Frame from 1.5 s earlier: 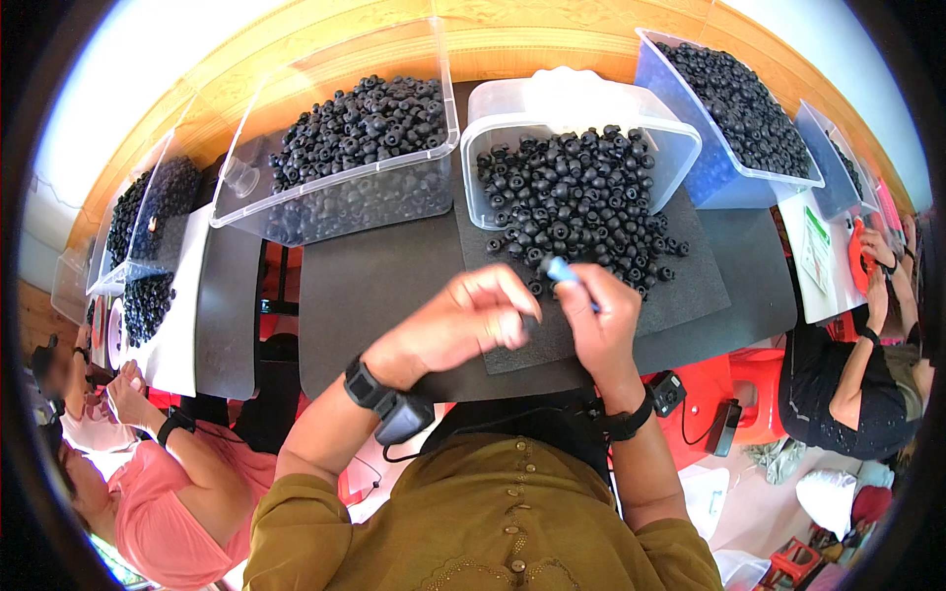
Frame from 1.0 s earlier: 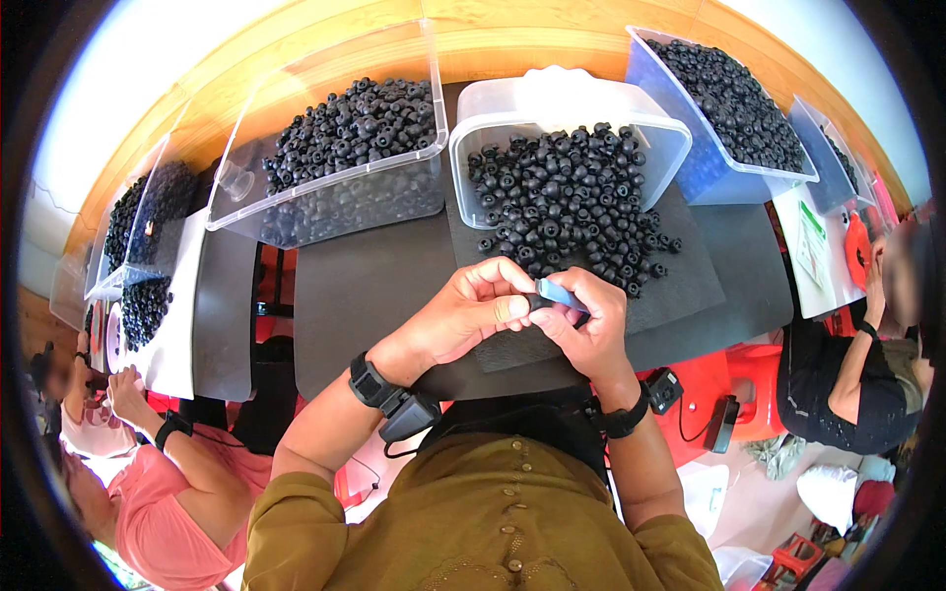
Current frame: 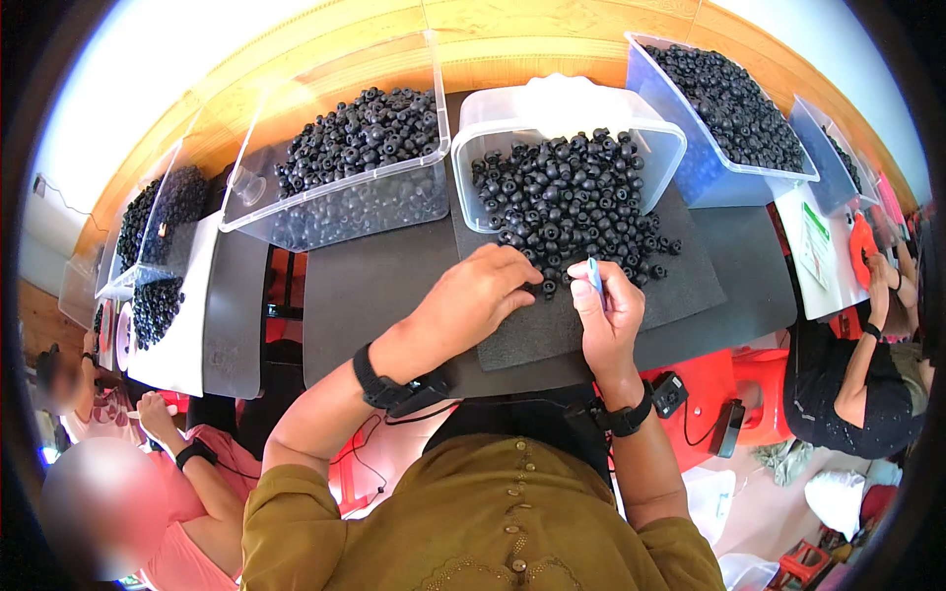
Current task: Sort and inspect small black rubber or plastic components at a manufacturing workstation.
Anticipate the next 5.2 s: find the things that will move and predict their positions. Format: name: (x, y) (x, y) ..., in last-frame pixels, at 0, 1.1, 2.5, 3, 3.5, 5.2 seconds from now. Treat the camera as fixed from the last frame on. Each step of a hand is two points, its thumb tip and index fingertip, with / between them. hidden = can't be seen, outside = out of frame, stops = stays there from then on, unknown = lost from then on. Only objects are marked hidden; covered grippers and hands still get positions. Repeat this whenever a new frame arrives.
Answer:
small blue utility knife: (596, 278) (539, 298) (577, 281) (563, 292) (562, 293) (541, 297)
small black rubber cap: (528, 287) (507, 279) (507, 284) (532, 305) (534, 303) (509, 282)
left hand: (528, 299)/(535, 282) (493, 280)/(503, 267) (495, 280)/(505, 272) (523, 301)/(532, 293) (520, 297)/(530, 291) (491, 274)/(506, 270)
right hand: (572, 280)/(575, 273) (529, 304)/(542, 295) (557, 286)/(563, 275) (538, 300)/(547, 288) (534, 303)/(545, 289) (530, 303)/(546, 296)

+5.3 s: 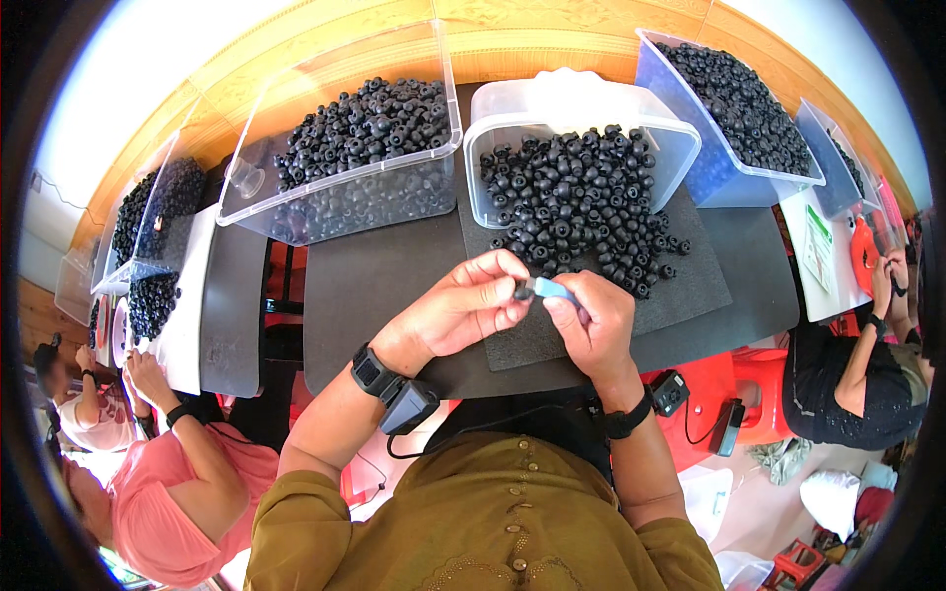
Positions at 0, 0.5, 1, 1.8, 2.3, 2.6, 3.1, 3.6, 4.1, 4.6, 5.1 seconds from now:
small blue utility knife: (554, 291) (626, 260) (625, 258) (569, 289) (553, 297) (550, 296) (548, 295) (589, 265) (574, 296) (621, 272) (611, 274)
small black rubber cap: (560, 288) (560, 288) (561, 290) (520, 276) (520, 273) (518, 273) (522, 279) (529, 307) (547, 306) (382, 129) hidden
left hand: (506, 279)/(522, 276) (351, 129)/(351, 107) (566, 303)/(564, 278) (502, 269)/(523, 265) (502, 267)/(519, 257) (502, 271)/(515, 260) (504, 275)/(518, 264) (515, 304)/(528, 289) (536, 305)/(547, 292) (382, 150)/(376, 128) (494, 257)/(499, 239)
right hand: (544, 297)/(558, 291) (619, 269)/(605, 262) (620, 267)/(605, 263) (557, 295)/(564, 282) (542, 305)/(555, 293) (539, 305)/(555, 294) (540, 303)/(555, 293) (585, 273)/(581, 271) (546, 310)/(557, 291) (596, 275)/(593, 272) (588, 276)/(588, 273)

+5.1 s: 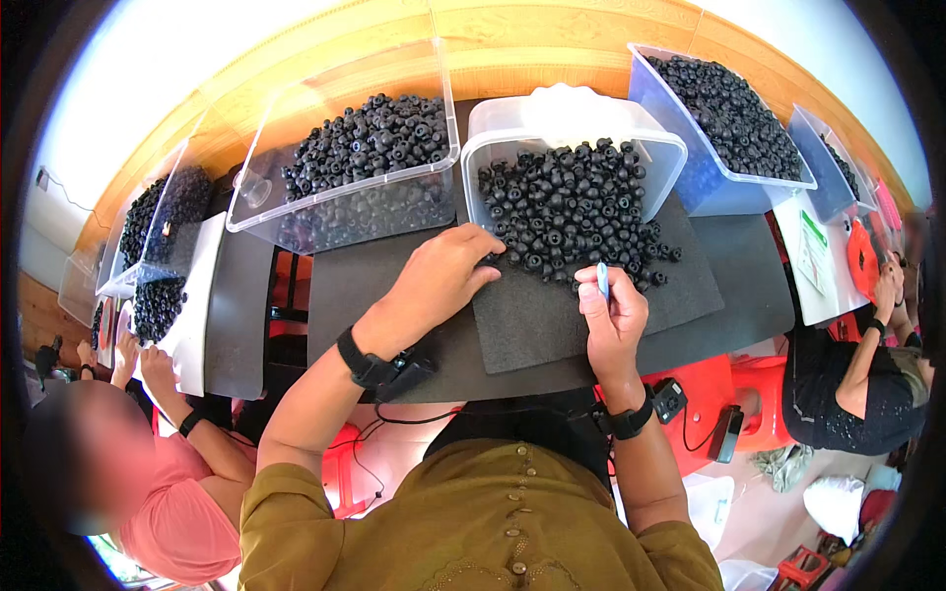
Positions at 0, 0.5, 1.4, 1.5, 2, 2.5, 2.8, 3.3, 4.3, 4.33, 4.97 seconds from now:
small blue utility knife: (603, 281) (591, 291) (548, 303) (547, 303) (546, 302) (546, 304) (546, 303) (578, 298) (597, 283) (597, 283) (557, 296)
small black rubber cap: (489, 259) (516, 270) (519, 278) (520, 282) (518, 284) (520, 288) (521, 288) (528, 293) hidden hidden hidden
small black rubber cap: hidden hidden hidden hidden hidden hidden hidden hidden (526, 300) (526, 300) (517, 280)
left hand: (492, 266)/(496, 249) (506, 274)/(525, 255) (500, 277)/(519, 261) (502, 278)/(520, 262) (503, 281)/(511, 270) (504, 284)/(512, 278) (506, 287)/(511, 279) (519, 293)/(527, 286) (518, 300)/(516, 277) (527, 312)/(525, 287) (503, 270)/(523, 266)
right hand: (581, 284)/(581, 280) (568, 289)/(573, 283) (537, 310)/(547, 295) (535, 311)/(546, 296) (537, 309)/(547, 295) (537, 309)/(550, 298) (540, 307)/(551, 297) (550, 309)/(558, 290) (572, 288)/(571, 280) (572, 288)/(572, 280) (550, 302)/(550, 284)

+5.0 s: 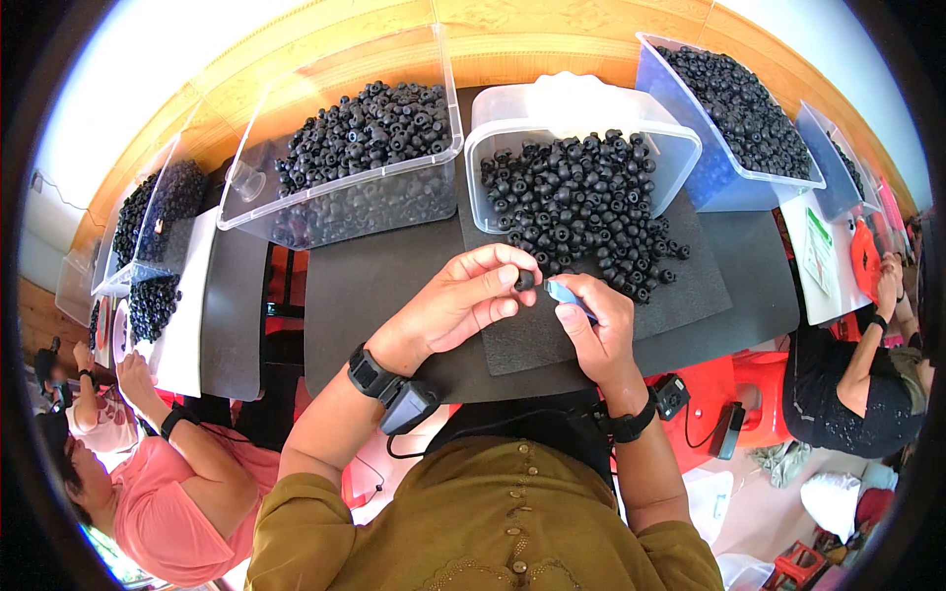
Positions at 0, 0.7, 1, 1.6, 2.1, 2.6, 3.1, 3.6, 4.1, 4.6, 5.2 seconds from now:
small blue utility knife: (565, 295) (551, 301) (549, 301) (548, 301) (595, 271) (560, 298) (608, 272) (608, 266) (580, 279) (547, 288) (539, 292)
small black rubber cap: (523, 279) (517, 282) (518, 282) (517, 286) (526, 298) (537, 303) (429, 209) hidden hidden hidden hidden
small black rubber cap: hidden hidden hidden hidden hidden hidden hidden (543, 268) (520, 262) (511, 261) (517, 270)
left hand: (508, 268)/(528, 264) (505, 281)/(514, 270) (505, 280)/(515, 272) (503, 279)/(511, 273) (511, 294)/(519, 287) (521, 301)/(529, 290) (409, 214)/(401, 196) (537, 278)/(544, 258) (519, 271)/(531, 248) (494, 264)/(504, 242) (496, 268)/(509, 253)
right hand: (557, 302)/(557, 282) (540, 311)/(544, 293) (537, 311)/(545, 294) (538, 309)/(547, 295) (582, 280)/(582, 270) (532, 309)/(544, 294) (594, 282)/(573, 280) (596, 277)/(576, 275) (567, 292)/(558, 284) (542, 298)/(547, 284) (536, 302)/(543, 289)

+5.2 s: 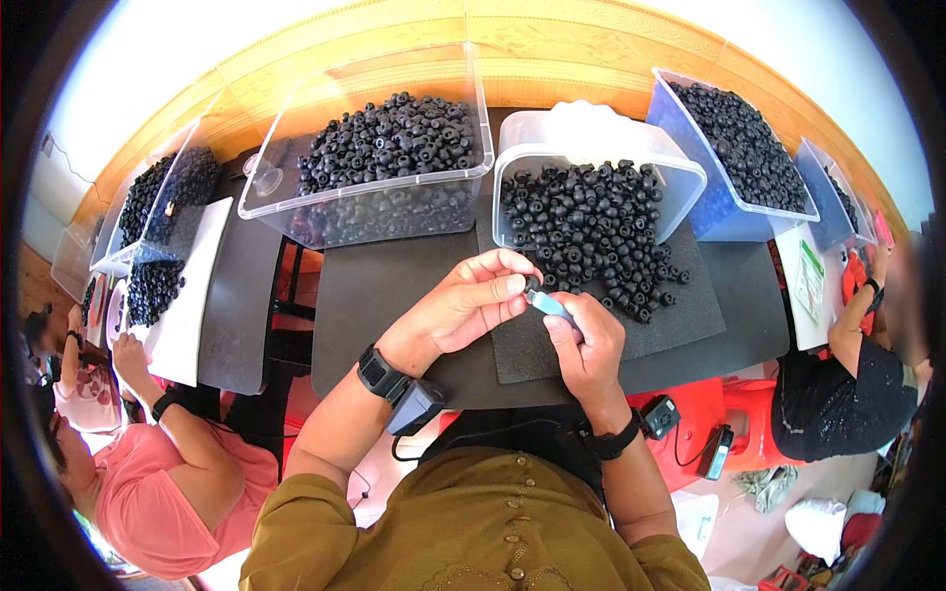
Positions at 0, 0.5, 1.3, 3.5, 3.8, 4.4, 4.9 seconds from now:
small blue utility knife: (550, 306) (548, 307) (547, 310) (579, 285) (574, 308) (619, 288) (600, 296)
small black rubber cap: (532, 284) (528, 287) (530, 288) (530, 304) (552, 320) hidden hidden
left hand: (513, 281)/(526, 267) (511, 282)/(521, 271) (516, 285)/(524, 272) (516, 315)/(523, 306) (536, 316)/(540, 306) (422, 161)/(427, 139) (527, 291)/(534, 274)
right hand: (547, 315)/(554, 303) (548, 313)/(553, 303) (547, 318)/(549, 309) (582, 295)/(577, 290) (543, 325)/(556, 301) (600, 293)/(583, 283) (581, 300)/(571, 293)

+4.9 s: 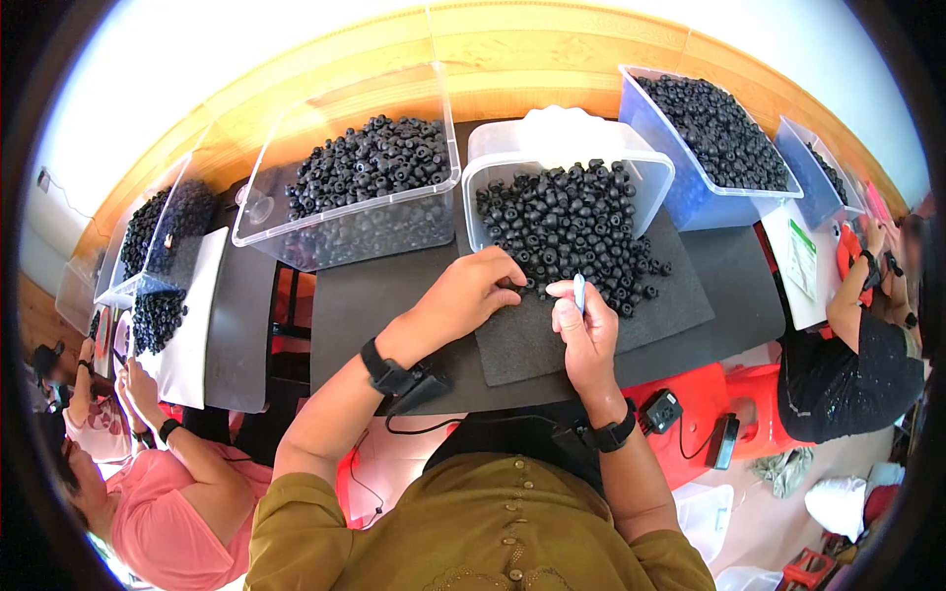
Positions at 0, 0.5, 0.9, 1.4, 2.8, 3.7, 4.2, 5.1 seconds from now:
small blue utility knife: (579, 294) (546, 304) (531, 315) (533, 310) (558, 301) (548, 310) (529, 311) (537, 307)
small black rubber cap: (519, 290) (510, 289) (504, 291) (504, 295) (504, 303) (509, 294) (507, 292) (509, 307)
left hand: (510, 296)/(515, 279) (496, 287)/(507, 271) (489, 289)/(502, 277) (488, 291)/(504, 280) (493, 299)/(504, 296) (498, 297)/(507, 285) (494, 295)/(499, 279) (493, 299)/(501, 289)
right hand: (561, 299)/(551, 294) (540, 311)/(539, 302) (524, 321)/(530, 308) (525, 320)/(531, 306) (547, 307)/(548, 297) (543, 317)/(540, 308) (527, 320)/(530, 313) (531, 314)/(533, 308)

